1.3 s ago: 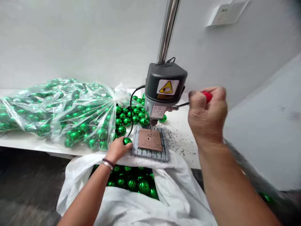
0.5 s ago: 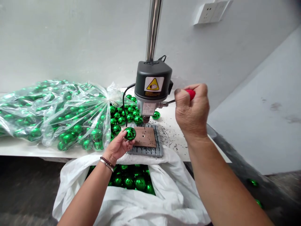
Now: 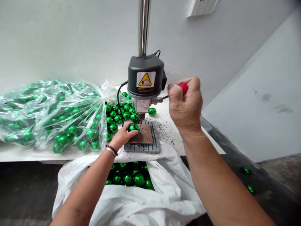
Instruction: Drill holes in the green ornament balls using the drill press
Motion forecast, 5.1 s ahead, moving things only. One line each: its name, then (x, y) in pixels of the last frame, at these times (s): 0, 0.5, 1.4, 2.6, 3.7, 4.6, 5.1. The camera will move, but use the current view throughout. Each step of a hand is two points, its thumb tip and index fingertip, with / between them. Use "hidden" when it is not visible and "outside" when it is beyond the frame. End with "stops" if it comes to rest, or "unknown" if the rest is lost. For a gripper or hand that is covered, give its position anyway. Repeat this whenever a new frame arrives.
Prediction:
drill press lever with red knob: (182, 89) (182, 89) (183, 89) (182, 104) (181, 97) (183, 89) (178, 89)
green ornament ball: (132, 130) (136, 128) (137, 128) (141, 131) (140, 131) hidden hidden
green ornament ball: (152, 112) (152, 112) (152, 112) (152, 112) (152, 112) (152, 112) (161, 126)
right hand: (170, 82)/(175, 88) (172, 82)/(174, 88) (171, 82)/(174, 88) (170, 98)/(175, 102) (171, 94)/(173, 98) (169, 84)/(175, 89) (172, 83)/(173, 89)

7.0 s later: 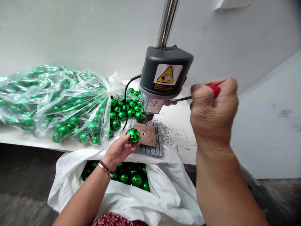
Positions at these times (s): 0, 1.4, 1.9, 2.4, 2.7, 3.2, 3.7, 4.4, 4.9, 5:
drill press lever with red knob: hidden (211, 81) (210, 96) (202, 116) (197, 123) (190, 130) (211, 85) (212, 91) stops
green ornament ball: (133, 136) (146, 131) (145, 131) (145, 131) (144, 132) (144, 132) (137, 147) hidden hidden hidden
left hand: (132, 134)/(134, 131) (148, 136)/(145, 125) (149, 136)/(146, 127) (149, 136)/(147, 127) (149, 137)/(147, 128) (149, 136)/(147, 129) (141, 154)/(142, 141) (142, 121)/(141, 112) (132, 126)/(133, 122) (128, 131)/(129, 124)

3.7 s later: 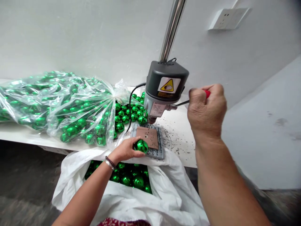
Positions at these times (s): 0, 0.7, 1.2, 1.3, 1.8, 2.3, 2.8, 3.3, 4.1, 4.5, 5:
drill press lever with red knob: (206, 94) (206, 99) (206, 100) (207, 100) (207, 102) (206, 102) (207, 98) (207, 92) (198, 119) (194, 125) (189, 132)
green ornament ball: hidden hidden (136, 132) (134, 134) (137, 139) (138, 133) (142, 132) (147, 134) stops
left hand: (144, 155)/(145, 143) (144, 125)/(144, 116) (136, 128)/(136, 125) (133, 132)/(133, 127) (140, 138)/(138, 132) (142, 132)/(140, 130) (147, 133)/(142, 128) (150, 139)/(147, 128) (150, 140)/(148, 129) (151, 140)/(149, 130) (151, 140)/(148, 131)
right hand: (193, 91)/(196, 93) (193, 95)/(196, 98) (194, 95)/(196, 99) (194, 96)/(196, 99) (194, 98)/(197, 100) (195, 97)/(197, 100) (196, 92)/(199, 98) (197, 88)/(197, 93) (190, 113)/(192, 116) (186, 119)/(187, 121) (182, 125)/(183, 126)

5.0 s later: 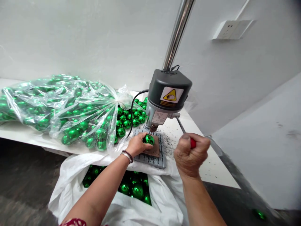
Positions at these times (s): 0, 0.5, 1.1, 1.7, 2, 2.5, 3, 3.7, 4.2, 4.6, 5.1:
drill press lever with red knob: (192, 143) (210, 101) (209, 104) (211, 104) (210, 105) (209, 107) (210, 108) (207, 87) (209, 90) (211, 102) (203, 127)
green ornament ball: (149, 140) (141, 160) hidden hidden hidden hidden hidden hidden hidden hidden hidden
green ornament ball: (121, 132) (121, 132) (126, 134) (133, 136) (138, 138) (143, 138) (148, 139) (146, 137) (149, 140) stops
left hand: (152, 147)/(150, 137) (143, 167)/(144, 151) (124, 132)/(123, 131) (135, 135)/(135, 134) (140, 135)/(139, 136) (147, 140)/(144, 134) (150, 144)/(149, 135) (149, 142)/(147, 133) (151, 147)/(149, 134) stops
right hand: (185, 134)/(186, 135) (197, 97)/(200, 101) (193, 99)/(198, 102) (195, 99)/(199, 102) (194, 99)/(199, 102) (194, 101)/(201, 106) (195, 101)/(201, 106) (198, 82)/(202, 89) (200, 85)/(207, 93) (199, 95)/(203, 101) (194, 120)/(195, 123)

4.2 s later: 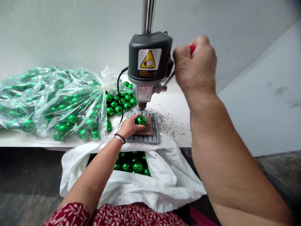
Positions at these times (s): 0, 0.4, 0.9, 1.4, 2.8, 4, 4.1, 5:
drill press lever with red knob: (192, 50) (194, 63) (187, 94) (181, 106) (191, 71) (192, 74) (192, 74) (192, 68)
green ornament ball: (109, 126) (109, 126) (109, 126) (109, 126) hidden (130, 126) (131, 126) (138, 120)
left hand: (144, 127)/(141, 116) (144, 127)/(141, 116) (144, 127)/(140, 115) (145, 128)/(141, 117) (106, 127)/(109, 125) (128, 125)/(130, 123) (131, 124)/(131, 122) (143, 124)/(138, 115)
right hand: (182, 45)/(189, 54) (181, 59)/(186, 65) (177, 88)/(179, 92) (173, 99)/(176, 102) (177, 69)/(183, 71) (178, 69)/(183, 74) (177, 69)/(182, 74) (178, 62)/(182, 68)

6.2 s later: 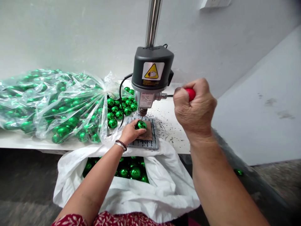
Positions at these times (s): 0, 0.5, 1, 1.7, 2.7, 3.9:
drill press lever with red knob: (190, 94) (185, 107) (180, 117) (191, 85) (191, 90) (191, 90)
green ornament ball: (141, 127) (141, 127) (141, 127) (136, 134) hidden hidden
green ornament ball: (112, 123) (112, 123) (112, 123) (112, 123) (123, 123) (141, 127)
left hand: (146, 130)/(143, 121) (146, 130)/(142, 121) (145, 131)/(142, 121) (140, 141)/(139, 133) (122, 122)/(125, 117) (143, 132)/(141, 122)
right hand: (179, 88)/(182, 92) (176, 101)/(178, 104) (171, 111)/(174, 112) (180, 82)/(183, 84) (180, 86)/(185, 89) (180, 84)/(183, 88)

